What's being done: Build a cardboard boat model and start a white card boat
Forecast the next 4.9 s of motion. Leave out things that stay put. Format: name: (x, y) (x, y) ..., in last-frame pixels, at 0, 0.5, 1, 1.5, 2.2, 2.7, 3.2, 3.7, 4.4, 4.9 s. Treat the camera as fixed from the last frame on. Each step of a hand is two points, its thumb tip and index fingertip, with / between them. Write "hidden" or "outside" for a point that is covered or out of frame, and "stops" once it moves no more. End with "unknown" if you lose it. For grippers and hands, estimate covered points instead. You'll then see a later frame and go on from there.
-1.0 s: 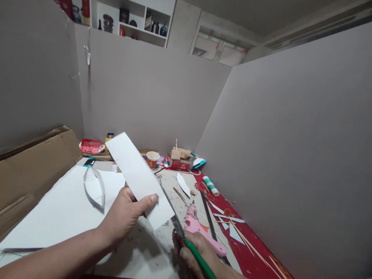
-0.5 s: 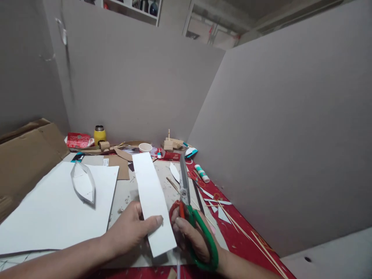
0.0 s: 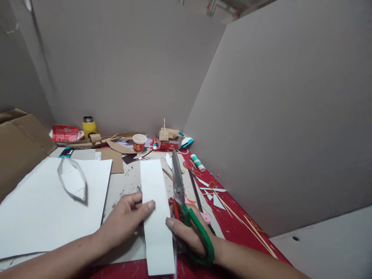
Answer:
white card strip: (157, 213) (152, 216) (145, 221) (130, 227) (136, 227) (137, 226) (136, 227) (134, 228) (134, 226) (133, 224)
green and orange scissors: (181, 198) (174, 203) (169, 208) (248, 181) (183, 199) (181, 200) stops
left hand: (158, 204)/(161, 211) (145, 187)/(143, 198) (141, 182)/(147, 182) (144, 191)/(150, 193) (150, 197)/(157, 198) (149, 198)/(157, 194) (150, 197)/(157, 197) stops
right hand: (165, 219)/(169, 224) (161, 226)/(173, 231) (160, 239)/(171, 239) (250, 195)/(211, 189) (185, 220)/(191, 204) (183, 218)/(190, 204) (183, 219)/(188, 202) (181, 221)/(189, 206) (182, 221)/(191, 208) (181, 221)/(186, 201)

